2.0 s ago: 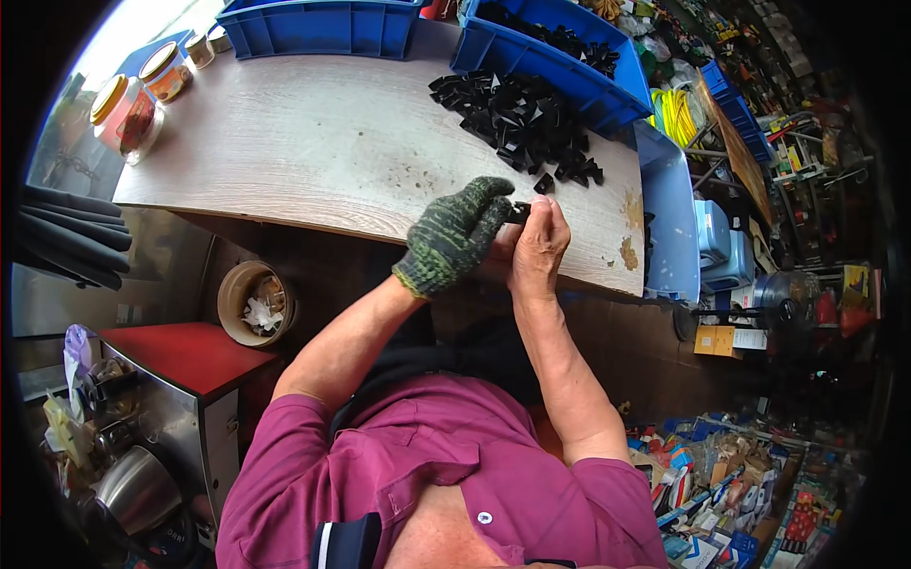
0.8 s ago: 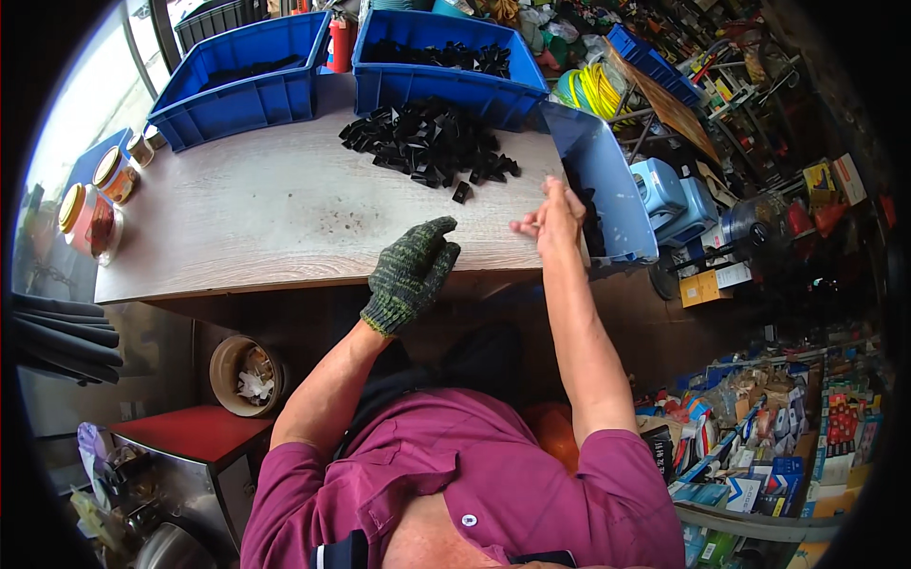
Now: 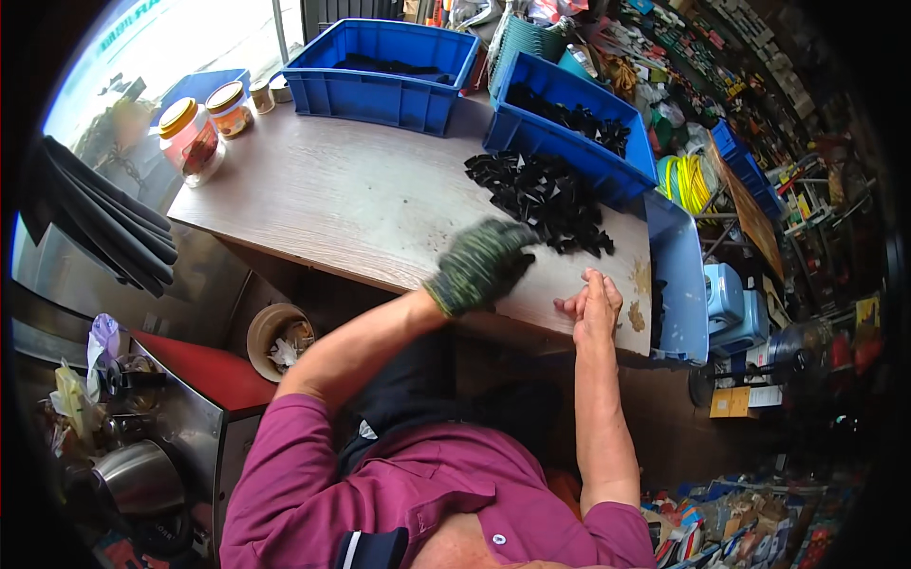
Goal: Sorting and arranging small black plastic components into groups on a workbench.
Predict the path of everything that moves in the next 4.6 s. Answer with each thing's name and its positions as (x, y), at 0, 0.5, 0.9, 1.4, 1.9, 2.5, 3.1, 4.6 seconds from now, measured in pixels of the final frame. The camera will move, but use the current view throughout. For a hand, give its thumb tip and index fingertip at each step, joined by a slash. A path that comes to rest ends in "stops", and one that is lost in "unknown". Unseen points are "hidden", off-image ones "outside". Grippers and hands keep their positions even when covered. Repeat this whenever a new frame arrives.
blue plastic crate: (382, 77) (370, 68) (360, 64) (357, 60) (368, 64) (375, 70) (372, 69) (379, 71)
heap of long black plastic parts: (387, 65) (369, 62) (367, 80) (365, 83) (384, 84) (392, 96) (391, 92) (394, 117)
left hand: (525, 261)/(532, 238) (410, 96)/(408, 73) (389, 128)/(394, 110) (399, 142)/(391, 121) (376, 87)/(366, 64) (362, 78)/(350, 60) (364, 77)/(343, 62) (385, 131)/(378, 99)
right hand: (592, 270)/(588, 283) (582, 265)/(577, 276) (587, 263)/(582, 275) (495, 137)/(500, 146) (456, 94)/(464, 86) (454, 101)/(455, 105) (452, 104)/(458, 105) (458, 108)/(460, 114)

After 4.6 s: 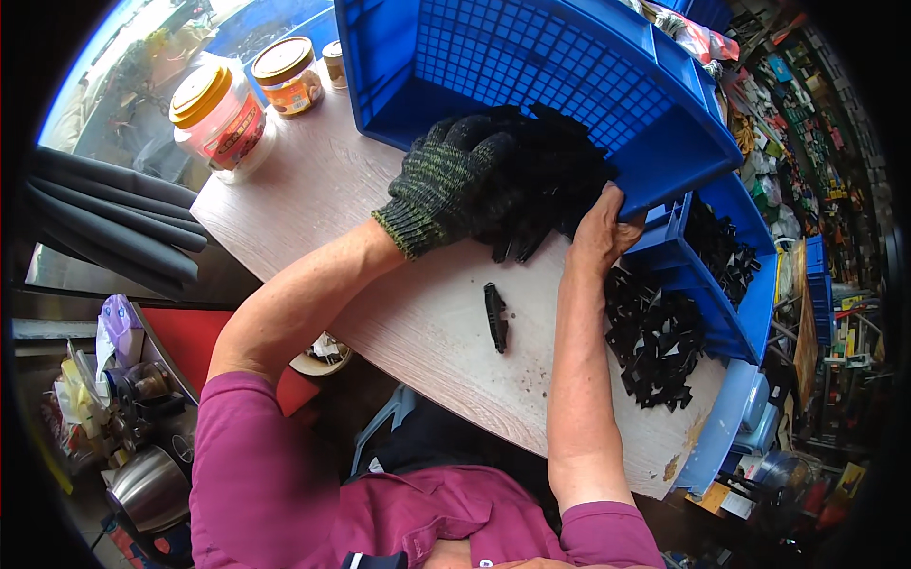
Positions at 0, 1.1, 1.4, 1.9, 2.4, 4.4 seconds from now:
heap of long black plastic parts: (534, 178) (519, 220) (508, 247) (494, 256) (477, 263) (477, 263)
left hand: (514, 191)/(518, 139) (548, 194)/(565, 159) (550, 219)/(565, 174) (572, 215)/(575, 192) (533, 192)/(536, 156) (499, 110)/(514, 83)
right hand: (612, 183)/(608, 187) (610, 184)/(612, 181) (611, 187)/(612, 186) (613, 189)/(614, 183) (619, 189)/(614, 187) (638, 148)/(640, 158)

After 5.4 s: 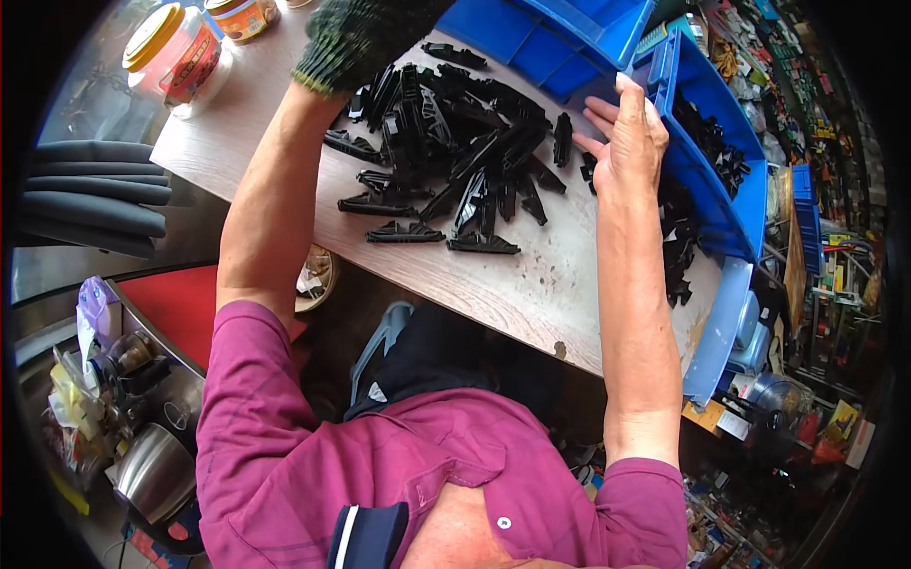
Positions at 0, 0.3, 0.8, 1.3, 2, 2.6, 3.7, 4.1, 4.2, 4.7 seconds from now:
long black plastic part: (404, 233) hidden hidden hidden (402, 167) (454, 208) (597, 286) (602, 313) (607, 306) (600, 318)
small black plastic clip: hidden hidden hidden hidden (648, 282) (651, 301) (630, 322) (624, 317) (628, 321) (616, 318)
left hand: outside (430, 210)/(453, 173) (417, 243)/(438, 222) (451, 221)/(449, 199) (423, 212)/(411, 198) (456, 243)/(457, 221) (593, 296)/(592, 280) (574, 312)/(606, 306) (577, 310)/(603, 299) (595, 319)/(606, 306)
right hand: (621, 74)/(613, 85) (625, 145)/(613, 143) (643, 247)/(633, 236) (672, 295)/(663, 299) (657, 273)/(649, 283) (662, 299)/(647, 303) (646, 320)/(623, 328) (644, 318)/(624, 327) (644, 320)/(624, 329) (634, 318)/(617, 330)

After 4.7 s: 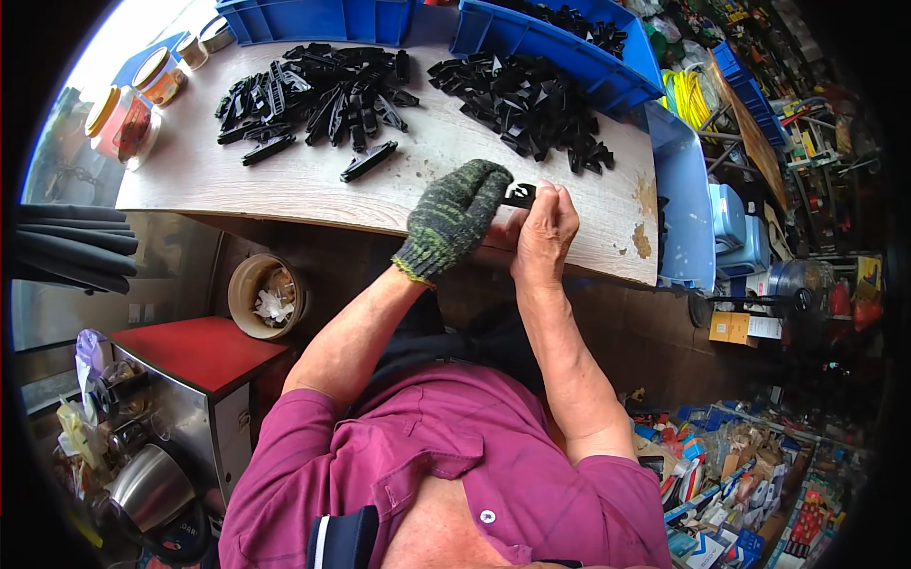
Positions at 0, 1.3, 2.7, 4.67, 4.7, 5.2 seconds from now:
long black plastic part: (511, 201) (580, 195) hidden hidden hidden hidden
small black plastic clip: (525, 192) (590, 195) hidden hidden hidden hidden
long black plastic part: (369, 161) (369, 161) (369, 161) (464, 173) (478, 182) (522, 201)
left hand: (498, 197)/(507, 184) (418, 161)/(398, 141) (509, 194)/(516, 170) (453, 184)/(447, 174) (465, 193)/(461, 181) (512, 201)/(512, 183)
right hand: (544, 184)/(533, 205) (607, 181)/(593, 195) (540, 186)/(538, 195) (556, 175)/(541, 194) stops

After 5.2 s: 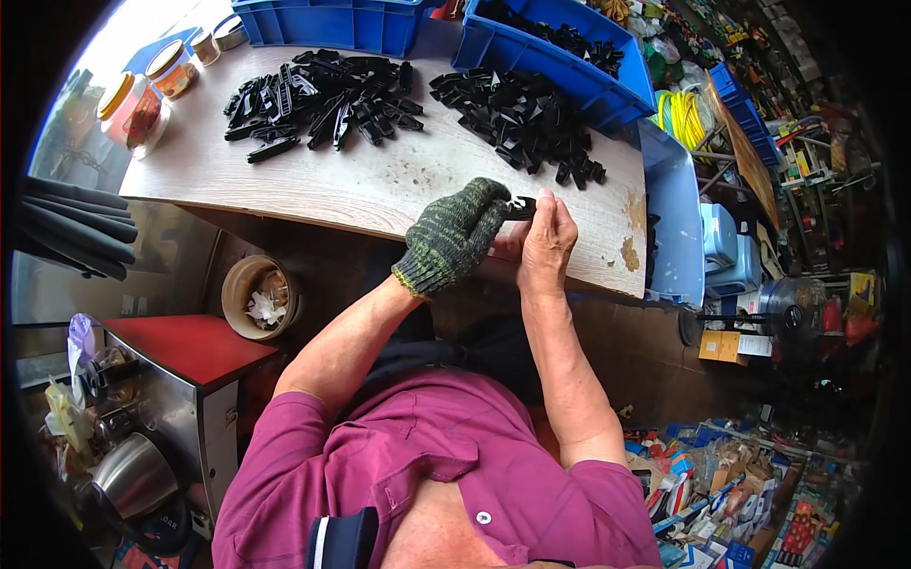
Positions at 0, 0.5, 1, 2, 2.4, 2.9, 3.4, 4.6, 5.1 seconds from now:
long black plastic part: (512, 211) (533, 213) (536, 218) hidden hidden hidden hidden hidden hidden
small black plastic clip: (527, 205) (537, 210) (547, 215) hidden hidden hidden hidden hidden hidden
small black plastic clip: hidden hidden hidden (577, 179) (592, 184) (524, 209) hidden (513, 202) (528, 202)
long black plastic part: hidden hidden hidden hidden hidden hidden hidden (343, 142) (485, 211)
left hand: (503, 210)/(504, 194) (522, 215)/(524, 195) (517, 228)/(516, 198) (368, 11)/outside (427, 167)/(432, 143) (513, 206)/(517, 188) (503, 181)/(502, 177) (349, 156)/(346, 138) (469, 217)/(467, 198)
right hand: (549, 191)/(531, 208) (550, 197)/(540, 215) (569, 196)/(554, 210) (584, 177)/(594, 187) (591, 178)/(590, 190) (529, 199)/(523, 213) (515, 190)/(506, 195) (526, 188)/(515, 208) (546, 191)/(528, 211)

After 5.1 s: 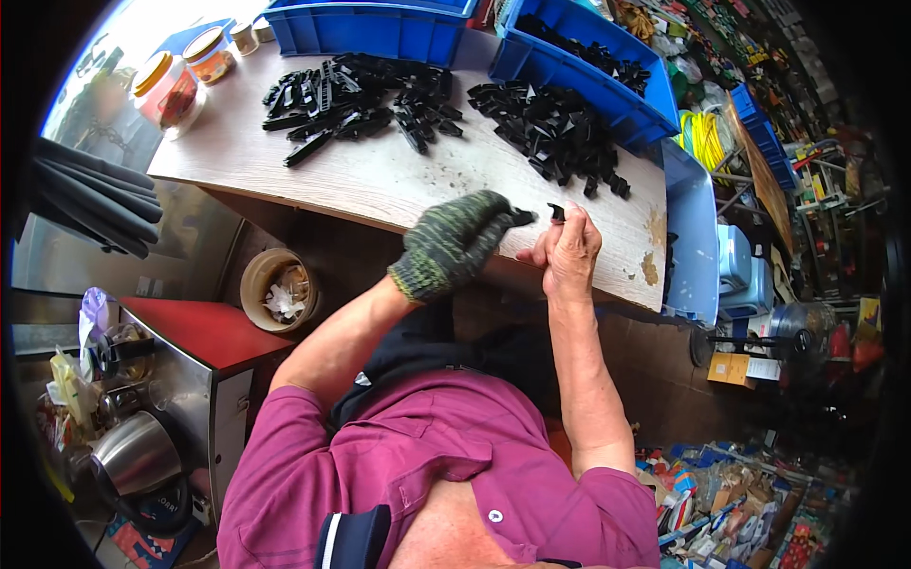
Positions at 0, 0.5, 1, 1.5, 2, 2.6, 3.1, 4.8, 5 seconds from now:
long black plastic part: (517, 218) (536, 221) (554, 227) (559, 230) (624, 222) (689, 217) hidden hidden hidden
small black plastic clip: hidden hidden hidden hidden hidden (588, 184) (563, 180) (548, 208) (549, 208)
long black plastic part: (307, 148) (307, 148) (307, 148) (307, 148) (307, 148) (307, 148) (307, 148) (320, 161) (481, 214)
left hand: (501, 223)/(499, 204) (528, 215)/(531, 197) (535, 214)/(537, 200) (548, 217)/(552, 197) (551, 227)/(554, 201) (555, 238)/(554, 212) (556, 221)/(550, 188) (327, 174)/(326, 161) (468, 220)/(465, 204)
right hand: (574, 203)/(556, 221) (571, 206)/(556, 222) (580, 212)/(562, 221) (576, 214)/(568, 235) (570, 216)/(566, 237) (601, 171)/(605, 179) (567, 167)/(567, 180) (565, 193)/(547, 216) (568, 197)/(547, 214)

